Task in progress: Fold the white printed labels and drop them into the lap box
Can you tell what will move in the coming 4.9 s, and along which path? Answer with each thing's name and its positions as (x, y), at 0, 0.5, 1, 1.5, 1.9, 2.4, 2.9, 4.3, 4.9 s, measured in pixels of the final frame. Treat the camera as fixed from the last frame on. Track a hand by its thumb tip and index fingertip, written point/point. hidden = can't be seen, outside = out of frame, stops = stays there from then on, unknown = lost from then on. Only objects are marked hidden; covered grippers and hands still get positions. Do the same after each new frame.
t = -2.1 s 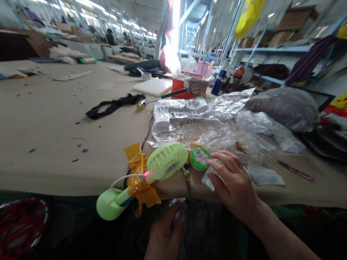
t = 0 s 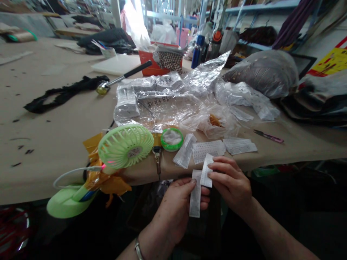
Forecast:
white printed label bundle: (195, 194) (198, 196) (202, 200) (204, 200) (199, 201) (200, 205) (204, 216) (175, 193) (161, 188)
left hand: (199, 180)/(204, 182) (207, 182)/(209, 184) (208, 184)/(208, 189) (209, 184)/(212, 190) (206, 185)/(208, 188) (204, 189)/(210, 193) (209, 197)/(216, 209) (178, 198)/(185, 203) (158, 189)/(162, 190)
right hand: (213, 177)/(207, 178) (204, 201)/(201, 206) (236, 163)/(236, 151) (239, 181)/(237, 178) (206, 209)/(200, 211) (214, 202)/(211, 191) (211, 206)/(202, 194) (179, 190)/(181, 195) (165, 187)/(164, 190)

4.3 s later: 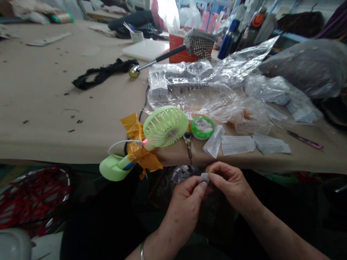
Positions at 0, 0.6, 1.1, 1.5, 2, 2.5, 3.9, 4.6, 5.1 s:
white printed label bundle: (204, 178) (191, 170) (191, 167) (192, 168) hidden hidden hidden hidden hidden
white printed label bundle: hidden hidden hidden hidden hidden (218, 157) (229, 184) (227, 186) (228, 189)
left hand: (208, 182)/(214, 188) (189, 171)/(192, 173) (187, 167)/(192, 170) (187, 169)/(192, 174) (187, 177)/(190, 177) (207, 173)/(211, 176) (237, 170)/(239, 174) (234, 172)/(234, 175) (234, 174)/(234, 178)
right hand: (209, 175)/(210, 180) (195, 170)/(194, 173) (196, 165)/(194, 169) (197, 170)/(195, 172) (217, 164)/(215, 155) (224, 168)/(219, 167) (234, 190)/(228, 193) (258, 168)/(260, 155) (274, 162)/(271, 156)

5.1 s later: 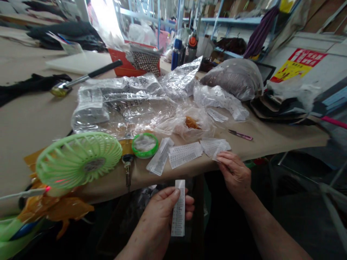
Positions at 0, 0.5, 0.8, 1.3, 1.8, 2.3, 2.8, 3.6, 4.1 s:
white printed label bundle: (179, 209) (173, 208) (171, 210) (172, 212) (174, 221) (168, 222) (161, 226) (132, 209) (131, 201)
left hand: (184, 189)/(186, 193) (180, 192)/(180, 194) (179, 192)/(178, 194) (178, 191)/(182, 195) (180, 199)/(188, 209) (177, 201)/(182, 209) (170, 203)/(175, 209) (137, 213)/(145, 208) (127, 204)/(134, 205)
right hand: (219, 164)/(215, 160) (178, 218)/(171, 223) (177, 220)/(170, 224) (183, 217)/(178, 207) (175, 193)/(178, 197) (175, 202)/(168, 188) (169, 206)/(161, 192) (137, 205)/(138, 210) (136, 199)/(136, 203)

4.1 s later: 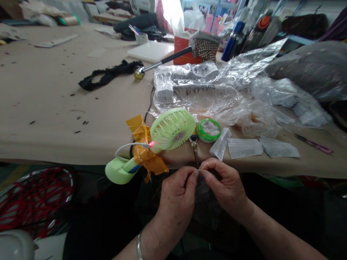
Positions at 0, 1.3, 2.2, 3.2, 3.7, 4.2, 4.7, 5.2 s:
white printed label bundle: hidden hidden (223, 154) (229, 187) (239, 191) (240, 195) (237, 193) (240, 194)
left hand: (194, 174)/(200, 176) (189, 181)/(191, 176) (209, 187)/(211, 189) (233, 172)/(235, 175) (243, 176)/(247, 178) (250, 182)/(249, 182) (242, 178)/(241, 181) (245, 179)/(244, 182)
right hand: (203, 172)/(202, 175) (225, 162)/(220, 159) (228, 162)/(223, 161) (249, 162)/(243, 161) (245, 197)/(241, 202) (246, 200)/(242, 203) (271, 168)/(276, 154) (287, 167)/(283, 162)

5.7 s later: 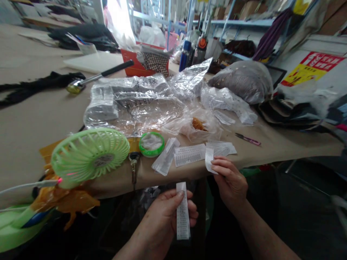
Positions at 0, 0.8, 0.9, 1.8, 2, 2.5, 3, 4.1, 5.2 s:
white printed label bundle: (183, 211) (177, 212) (177, 212) (180, 233) (180, 233) (174, 224) (170, 227) (140, 205) (136, 195)
left hand: (187, 191)/(190, 195) (186, 193)/(187, 194) (185, 193)/(187, 194) (191, 208)/(198, 224) (192, 210)/(196, 227) (184, 203)/(189, 212) (181, 203)/(184, 212) (139, 209)/(145, 208) (131, 197)/(138, 200)
right hand: (216, 173)/(212, 170) (185, 225)/(179, 229) (186, 224)/(179, 228) (196, 225)/(178, 204) (188, 221)/(181, 210) (185, 208)/(179, 192) (180, 208)/(173, 195) (143, 205)/(144, 209) (140, 193)/(140, 198)

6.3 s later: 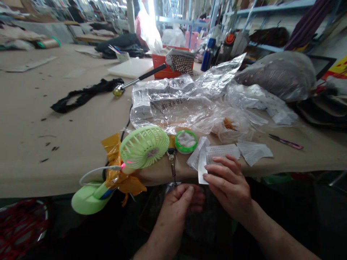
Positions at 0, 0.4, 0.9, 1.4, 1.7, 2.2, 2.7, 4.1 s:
white printed label bundle: (203, 170) (206, 199) (208, 199) (215, 202) (216, 202) (218, 205) (221, 211) (212, 213)
left hand: (194, 188)/(200, 191) (211, 182)/(212, 184) (212, 182)/(215, 185) (220, 184)/(226, 187) (226, 187)/(226, 189) (225, 188)/(224, 192) (228, 189)/(231, 192) (220, 196)/(225, 204)
right hand: (209, 181)/(205, 181) (220, 189)/(215, 179) (228, 172)/(223, 171) (220, 204)/(216, 209) (224, 205)/(220, 206) (258, 168)/(253, 161) (237, 207)/(233, 207) (219, 198)/(210, 184)

